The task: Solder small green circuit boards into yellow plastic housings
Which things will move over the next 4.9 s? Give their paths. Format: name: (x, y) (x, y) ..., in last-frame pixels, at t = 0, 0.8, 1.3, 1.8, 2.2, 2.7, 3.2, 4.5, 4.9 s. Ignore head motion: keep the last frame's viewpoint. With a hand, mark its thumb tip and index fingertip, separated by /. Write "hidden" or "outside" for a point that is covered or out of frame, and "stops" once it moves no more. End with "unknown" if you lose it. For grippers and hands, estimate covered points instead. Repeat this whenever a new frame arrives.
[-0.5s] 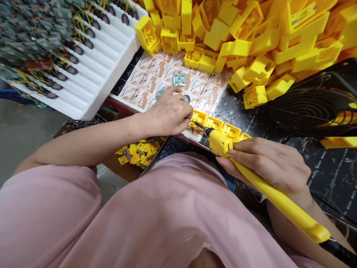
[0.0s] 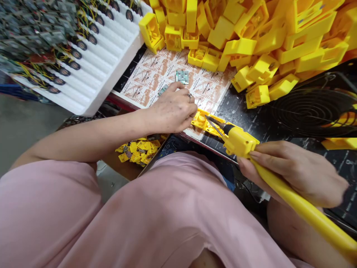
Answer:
yellow soldering gun: (241, 143) (242, 140) (240, 139) (224, 136) (234, 139) (232, 137) (227, 136) (248, 140) (268, 145)
small green circuit board: (163, 90) (163, 90) (163, 90) (163, 90) (163, 90) (163, 90) (163, 90) hidden (182, 111)
left hand: (189, 115)/(187, 117) (181, 120)/(183, 120) (191, 110)/(191, 113) (191, 109)/(190, 114) (191, 109)/(189, 114) (191, 112)/(189, 111) (190, 111)/(190, 112) (174, 101)/(173, 103) (191, 104)/(192, 106)
right hand: (241, 159)/(243, 164) (240, 150)/(262, 137) (235, 151)/(262, 140) (222, 145)/(229, 152) (235, 150)/(237, 153) (227, 149)/(240, 142) (230, 147)/(233, 153) (241, 147)/(267, 138) (258, 153)/(295, 145)

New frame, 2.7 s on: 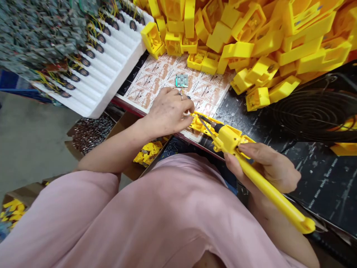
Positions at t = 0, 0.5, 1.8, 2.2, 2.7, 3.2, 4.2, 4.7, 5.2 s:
yellow soldering gun: (228, 140) (224, 139) (245, 143) (266, 149) (254, 154) (241, 150) (257, 151) (249, 153) (242, 155)
small green circuit board: (162, 94) (162, 94) hidden (178, 114) hidden hidden hidden hidden hidden
left hand: (190, 115)/(188, 113) (189, 113)/(190, 114) (174, 104)/(173, 105) (189, 107)/(191, 108) (201, 117)/(198, 119) (200, 119)/(198, 119) (200, 117)/(197, 118) (201, 121)/(197, 124) (201, 125)/(197, 125)
right hand: (224, 152)/(235, 145) (227, 150)/(229, 157) (239, 150)/(263, 142) (256, 157)/(293, 150) (249, 164)/(268, 156) (234, 161)/(249, 167) (253, 161)/(289, 147) (245, 165)/(257, 159) (242, 169)/(251, 172)

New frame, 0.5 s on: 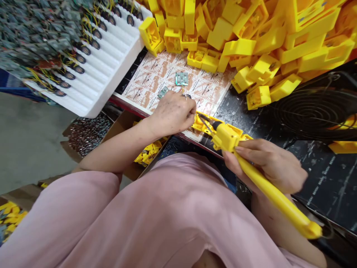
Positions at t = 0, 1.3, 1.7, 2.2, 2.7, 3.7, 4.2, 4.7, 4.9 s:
yellow soldering gun: (226, 138) (247, 142) (269, 148) (256, 153) (243, 149) (260, 151) (251, 152) (244, 154) (244, 154)
small green circuit board: (163, 93) hidden (179, 113) hidden hidden hidden hidden hidden hidden
left hand: (190, 112)/(191, 113) (174, 103)/(174, 104) (190, 106)/(192, 107) (202, 116)/(199, 118) (201, 118)/(199, 118) (201, 116)/(198, 117) (202, 120)/(197, 123) (202, 124)/(198, 124) (203, 124)/(198, 122)
right hand: (229, 149)/(231, 156) (241, 150)/(267, 142) (258, 156)/(297, 150) (251, 163)/(270, 155) (236, 161)/(252, 167) (255, 160)/(293, 146) (247, 165)/(259, 158) (244, 169)/(254, 172) (250, 172)/(260, 176)

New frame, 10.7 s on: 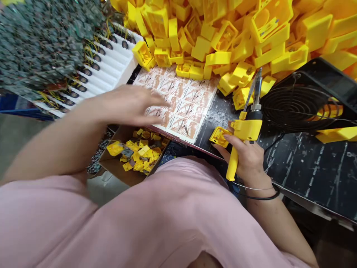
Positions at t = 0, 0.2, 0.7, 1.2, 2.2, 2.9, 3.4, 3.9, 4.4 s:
yellow soldering gun: (246, 130) (243, 131) (244, 129) (248, 129) (227, 109) (241, 123) (243, 121) (242, 119) (247, 119)
yellow plastic housing: (196, 71) (197, 74) (196, 122) (203, 117) (205, 126) (215, 132) stops
yellow plastic housing: hidden hidden hidden hidden (183, 118) (193, 126) stops
bunch of green circuit boards: hidden hidden hidden hidden hidden hidden (68, 38) (154, 55) (162, 86)
left hand: (172, 108)/(177, 98) (200, 83)/(203, 65) (202, 128)/(197, 118) (213, 123)/(205, 108) (186, 121)/(191, 105) (91, 53)/(59, 22) (71, 47)/(69, 37) (151, 43)/(152, 36) (163, 102)/(163, 98)
right hand: (217, 142)/(221, 134) (216, 141)/(220, 133) (216, 141)/(220, 130) (219, 141)/(224, 129) (207, 137)/(209, 119) (215, 133)/(217, 127) (217, 130)/(219, 120) (218, 131)/(219, 119) (215, 135)/(219, 120)

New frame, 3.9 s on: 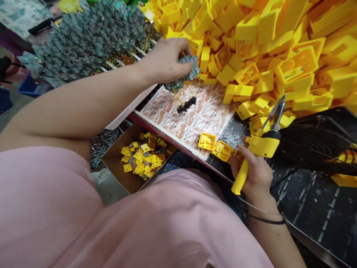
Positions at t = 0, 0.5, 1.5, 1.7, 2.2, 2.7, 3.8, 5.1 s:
yellow soldering gun: (261, 147) (267, 148) (229, 129) (232, 138) (262, 160) (300, 188) (262, 188) (255, 186)
yellow plastic housing: (237, 157) (240, 160) (251, 164) stops
bunch of green circuit boards: (185, 73) (185, 99) (193, 98) stops
small green circuit board: hidden (182, 120) (188, 129) (181, 128) (190, 131) hidden hidden hidden
left hand: (186, 64)/(187, 57) (183, 114)/(182, 110) (198, 123)/(195, 122) (188, 131)/(195, 125) (199, 137)/(198, 139) (205, 140)/(205, 139) (203, 146)/(201, 149) (207, 148)/(200, 148)
right hand: (232, 152)/(238, 142) (229, 155)/(240, 144) (210, 150)/(210, 134) (209, 156)/(212, 141) unknown

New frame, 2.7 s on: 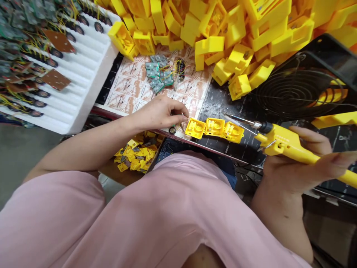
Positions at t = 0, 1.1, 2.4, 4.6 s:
yellow soldering gun: (282, 142) (246, 152) (238, 153) (226, 153)
left hand: (185, 119)/(186, 117) (184, 125)/(184, 129) (189, 126)/(182, 129) (185, 127)/(182, 129)
right hand: (351, 153)/(292, 131) (242, 163)/(268, 147) (242, 166)/(243, 162) (234, 164)/(240, 172)

